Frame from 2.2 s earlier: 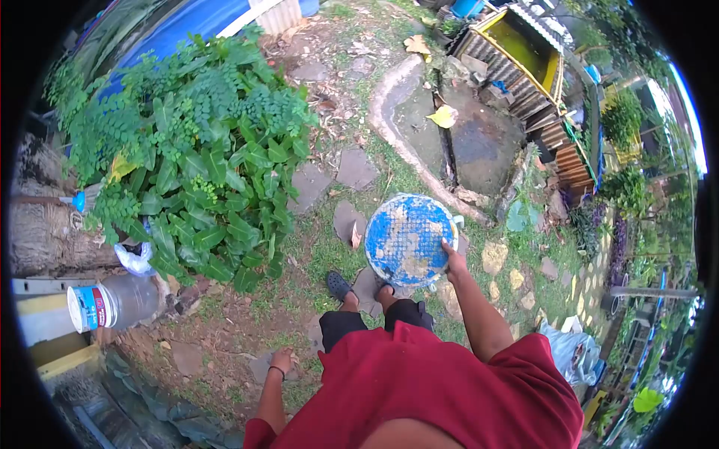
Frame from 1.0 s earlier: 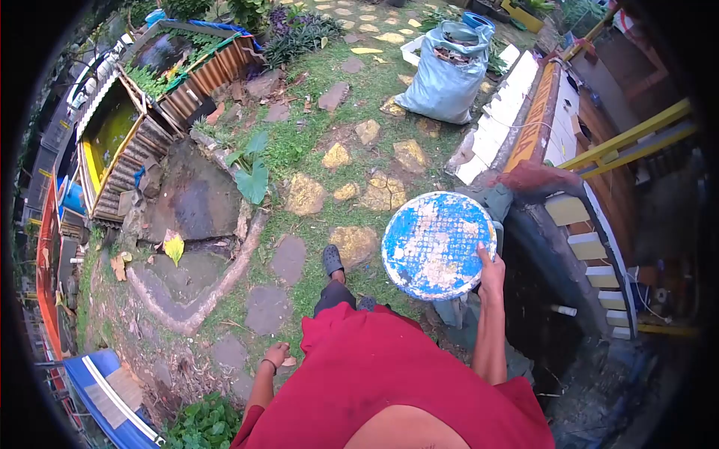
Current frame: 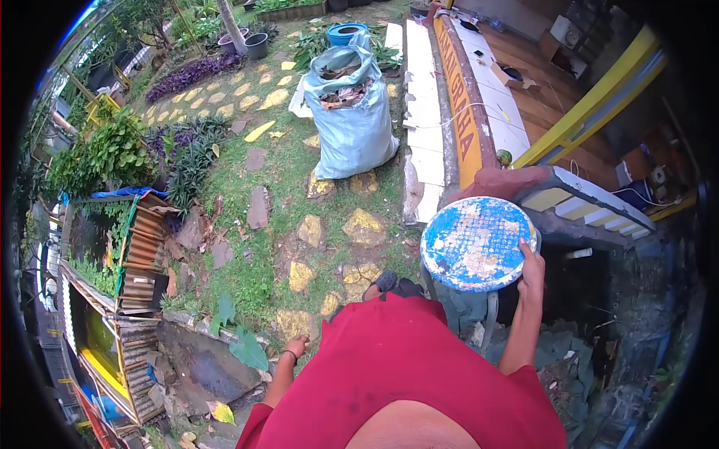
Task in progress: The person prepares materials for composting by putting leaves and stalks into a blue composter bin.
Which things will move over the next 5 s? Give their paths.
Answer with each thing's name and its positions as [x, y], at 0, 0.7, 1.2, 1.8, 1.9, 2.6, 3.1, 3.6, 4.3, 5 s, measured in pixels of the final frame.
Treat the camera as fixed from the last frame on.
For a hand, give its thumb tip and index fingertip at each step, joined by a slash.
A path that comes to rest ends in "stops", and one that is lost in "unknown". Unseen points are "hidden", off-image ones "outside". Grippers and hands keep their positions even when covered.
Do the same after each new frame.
worn blue round stool: [479, 244] [477, 92] [482, 50] [479, 19] [481, 13] [480, 8] [476, 7] [470, 7] outside outside
left hand: [309, 337]/[309, 336] [292, 194]/[292, 200] [346, 127]/[343, 133] [404, 87]/[402, 95] [411, 70]/[409, 77] [415, 91]/[413, 99] [397, 78]/[394, 85] [426, 45]/[426, 52] [440, 14]/[439, 21] [405, 2]/[408, 4]
right hand: [523, 238]/[519, 237] [516, 79]/[514, 86] [512, 36]/[509, 42] [500, 11]/[497, 15] [501, 6]/[498, 9] outside/[491, 1] outside outside/[480, 0] outside outside

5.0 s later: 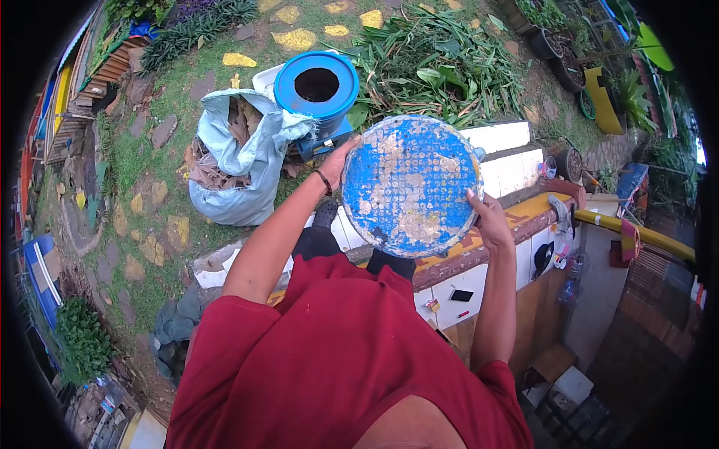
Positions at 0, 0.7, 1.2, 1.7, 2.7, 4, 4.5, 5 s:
worn blue round stool: [412, 186] [374, 217] [370, 249] [366, 258] [371, 243] [396, 169] [386, 150] [381, 147]
left hand: [360, 139]/[377, 148] [345, 215]/[333, 220] [348, 250]/[331, 253] [349, 264]/[342, 266] [351, 224]/[347, 219] [367, 169]/[363, 173] [364, 157]/[363, 162] [360, 152]/[359, 158]
right hand: [470, 190]/[461, 193] [406, 189]/[405, 196] [388, 229]/[393, 233] [381, 239]/[391, 236] [391, 230]/[396, 223] [386, 138]/[397, 135] [373, 128]/[383, 124] [369, 125]/[376, 118]

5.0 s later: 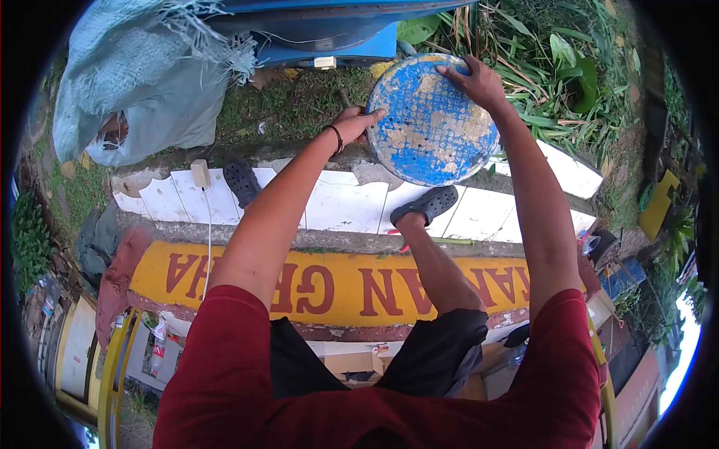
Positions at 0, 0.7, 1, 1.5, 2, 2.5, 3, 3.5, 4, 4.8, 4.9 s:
worn blue round stool: [433, 119] [419, 115] [432, 113] [447, 112] [452, 122] [471, 124] [462, 121] stops
blue composter bin: [326, 22] [326, 22] [326, 22] [326, 22] [326, 22] [326, 22] [326, 22] outside outside outside outside
left hand: [384, 114]/[376, 123] [372, 94]/[348, 84] [388, 89]/[373, 85] [391, 100]/[382, 107] [411, 109]/[387, 112] [404, 116]/[399, 110] unknown
right hand: [440, 71]/[461, 61] [488, 96]/[487, 109] [495, 109]/[499, 118] [519, 129]/[501, 133] [511, 145]/[492, 153] [507, 160]/[529, 161] [534, 171]/[525, 156] unknown

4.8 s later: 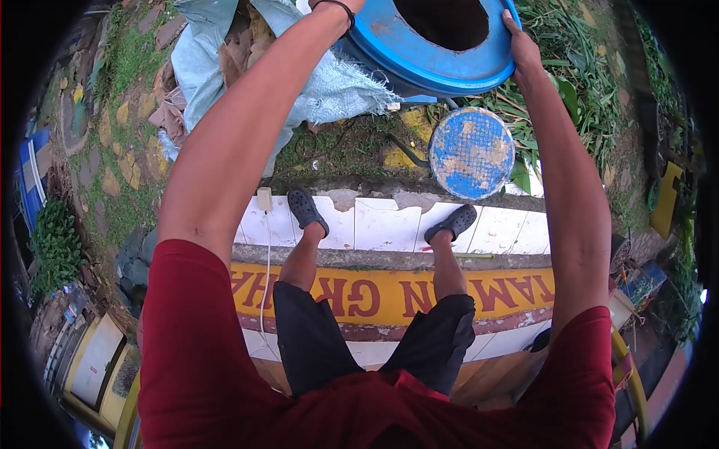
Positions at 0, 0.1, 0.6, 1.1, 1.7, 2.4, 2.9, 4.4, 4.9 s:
blue composter bin: [433, 31] [425, 31] [407, 21] [399, 13] [388, 6] [403, 12] [422, 19] [398, 7] [401, 2]
left hand: outside outside outside outside outside outside outside outside [421, 88]/[423, 75]
right hand: [503, 14]/[494, 23] [500, 10]/[489, 20] outside/[491, 17] outside/[493, 16] outside/[499, 13] outside/[492, 7] outside/[504, 24] [492, 3]/[480, 12] [513, 0]/[491, 15]

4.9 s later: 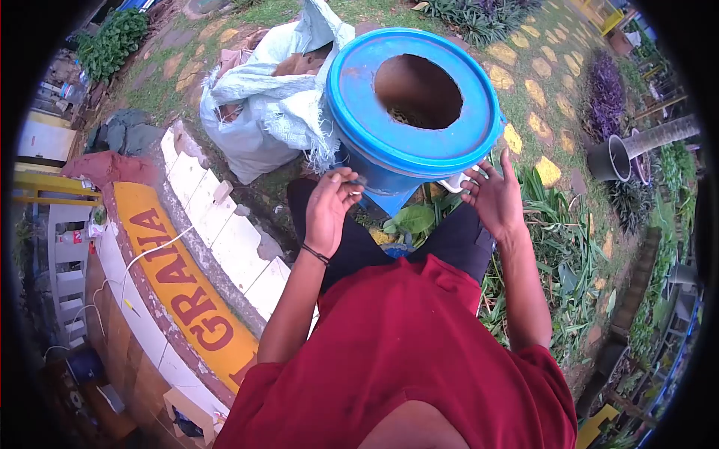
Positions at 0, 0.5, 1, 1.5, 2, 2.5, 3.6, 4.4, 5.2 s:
large broad green leaves: [533, 306] [533, 306] [533, 306] [533, 306] [533, 306] [533, 306] [533, 306] [536, 302] [545, 242]
left hand: [332, 179]/[347, 171] [356, 186]/[358, 190] [367, 198]/[369, 192] [366, 193]/[366, 190] [369, 198]/[365, 192] [373, 198]/[371, 195] [396, 243]/[392, 240] [395, 259]/[397, 257] [530, 262]/[541, 248]
right hand: [504, 151]/[473, 161] [477, 242]/[461, 243] [459, 246]/[450, 247] [457, 250]/[450, 250] [457, 247]/[450, 248] [467, 249]/[458, 250] [498, 234]/[486, 233] [531, 312]/[540, 316] [574, 255]/[566, 247]

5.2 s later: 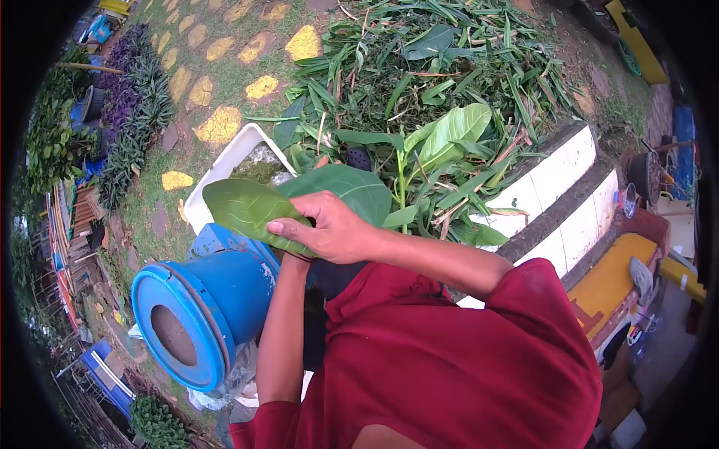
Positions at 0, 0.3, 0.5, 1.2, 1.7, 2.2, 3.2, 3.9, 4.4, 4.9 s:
large broad green leaves: [294, 207] [287, 225] [282, 255] [221, 292] [199, 332] outside [173, 374] hidden hidden hidden
leafy green stalk: [440, 141] [440, 141] [421, 155] [364, 140] [348, 138] [354, 141] [354, 131] [180, 140] [274, 121] [245, 137]
left hand: [336, 205]/[322, 176] [310, 213]/[314, 199] [310, 238]/[316, 229] [241, 264]/[244, 248] [205, 335]/[206, 329] [118, 428]/[108, 418] [164, 398]/[148, 384] [180, 302]/[135, 286] [228, 282]/[216, 268] [230, 321]/[222, 307]
right hand: [278, 221]/[276, 220] [333, 168]/[312, 170] [373, 178]/[383, 177] [338, 178]/[341, 192] [337, 146]/[338, 158] [342, 159]/[348, 167] [320, 149]/[331, 160] [156, 326]/[175, 327] [188, 183]/[208, 188] [140, 177]/[161, 183]

